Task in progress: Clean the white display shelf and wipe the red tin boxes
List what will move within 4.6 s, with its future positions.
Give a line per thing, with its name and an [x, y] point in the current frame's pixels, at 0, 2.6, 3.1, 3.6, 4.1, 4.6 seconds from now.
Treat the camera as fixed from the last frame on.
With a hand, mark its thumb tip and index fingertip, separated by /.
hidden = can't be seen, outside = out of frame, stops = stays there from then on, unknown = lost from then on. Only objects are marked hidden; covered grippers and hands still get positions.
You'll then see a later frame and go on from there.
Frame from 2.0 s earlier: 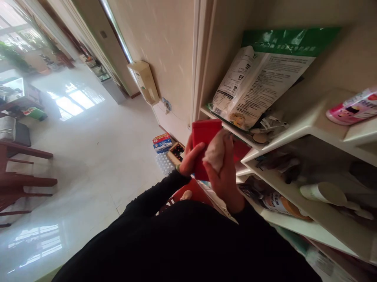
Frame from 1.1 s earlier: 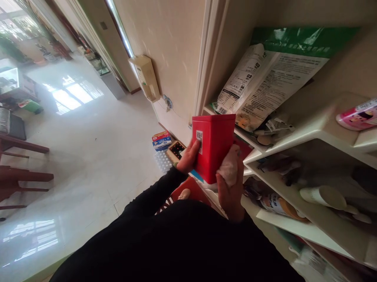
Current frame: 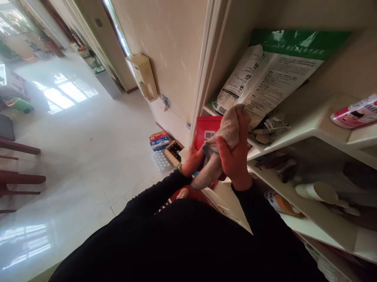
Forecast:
red tin box: [208, 137] [195, 130] [208, 142] [210, 150] [211, 148] [215, 136]
grey cleaning cloth with blue trim: [224, 139] [209, 156] [224, 153] [235, 154] [239, 148] [214, 158]
left hand: [211, 137]/[203, 126] [188, 131]/[189, 129] [196, 143]/[202, 142] [197, 147]/[203, 147] [201, 146]/[203, 143] [208, 139]/[205, 135]
right hand: [216, 137]/[237, 109] [201, 172]/[205, 154] [218, 153]/[224, 137] [228, 139]/[236, 135] [231, 135]/[233, 129] [200, 170]/[222, 142]

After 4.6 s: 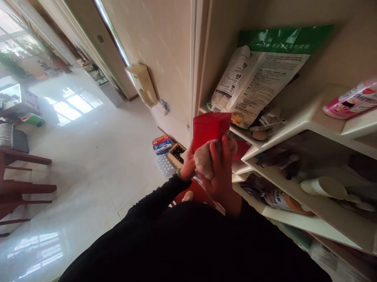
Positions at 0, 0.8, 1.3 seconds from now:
red tin box: [210, 136] [195, 132] [208, 135]
grey cleaning cloth with blue trim: [207, 158] [210, 158] [239, 154]
left hand: [203, 140]/[200, 136] [193, 134]/[189, 130] [204, 148]/[198, 128]
right hand: [196, 170]/[213, 142] [198, 166]/[213, 144] [224, 168]/[246, 140]

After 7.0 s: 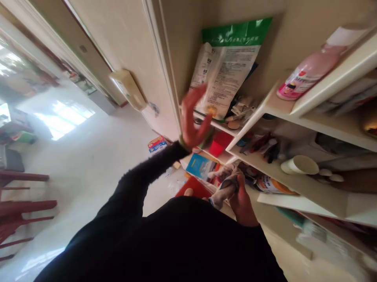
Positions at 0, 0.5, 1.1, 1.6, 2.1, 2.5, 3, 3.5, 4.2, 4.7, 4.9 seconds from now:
red tin box: [220, 143] [220, 143] [217, 143] [205, 157] [205, 155] [205, 156] [201, 149] [195, 155] [189, 162] stops
grey cleaning cloth with blue trim: [226, 186] [230, 187] [235, 188] [216, 149] [212, 145] [213, 145] hidden hidden [201, 148] [200, 145] [205, 156]

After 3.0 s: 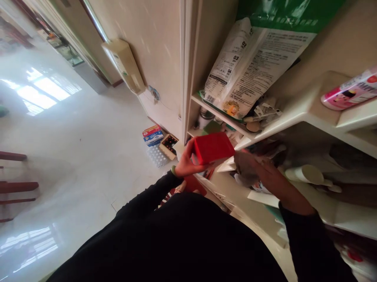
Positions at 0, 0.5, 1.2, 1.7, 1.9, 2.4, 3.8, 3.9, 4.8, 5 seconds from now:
red tin box: [213, 149] [208, 155] [199, 162] [200, 159] [200, 159] [199, 163] [201, 158] stops
grey cleaning cloth with blue trim: hidden hidden [216, 149] [216, 145] [220, 159] [204, 150] [220, 167] [219, 169] [206, 164] [201, 161]
left hand: [211, 168]/[201, 138] [203, 178]/[194, 142] [197, 180]/[191, 150] [198, 175]/[192, 147] [197, 175]/[192, 147] [199, 177]/[196, 148] [200, 174]/[193, 146] stops

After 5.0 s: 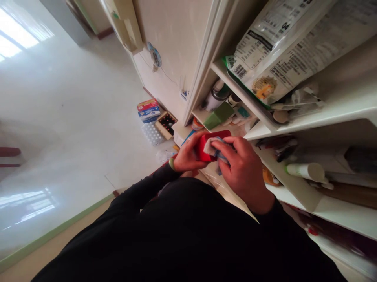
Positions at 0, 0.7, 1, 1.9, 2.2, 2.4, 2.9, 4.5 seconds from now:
red tin box: [212, 144] [215, 145] [213, 145] [210, 152] [204, 157] [213, 141] [211, 127] [207, 116]
grey cleaning cloth with blue trim: [216, 150] [232, 157] [236, 160] [224, 148] [205, 148] [212, 152] [274, 143] [261, 134]
left hand: [210, 161]/[208, 132] [209, 162]/[207, 130] [207, 162]/[204, 131] [210, 168]/[210, 134] [213, 167]/[214, 141] [213, 164]/[211, 133] [210, 148]/[198, 112] [202, 124]/[193, 83]
right hand: [224, 154]/[212, 141] [237, 160]/[223, 151] [243, 156]/[229, 149] [227, 135]/[217, 130] [215, 152]/[201, 154] [210, 161]/[198, 167] [278, 155]/[295, 122] [253, 155]/[270, 121]

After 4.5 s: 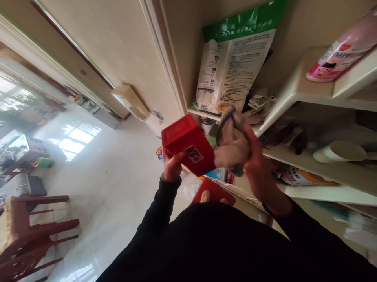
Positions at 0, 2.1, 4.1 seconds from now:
red tin box: [188, 146] [219, 151] [221, 147]
grey cleaning cloth with blue trim: [231, 143] [247, 122] [263, 119]
left hand: [183, 152]/[174, 131] [213, 157]/[202, 128] [219, 158]/[195, 128]
right hand: [231, 159]/[235, 131] [236, 140]/[233, 121] [240, 141]/[247, 108]

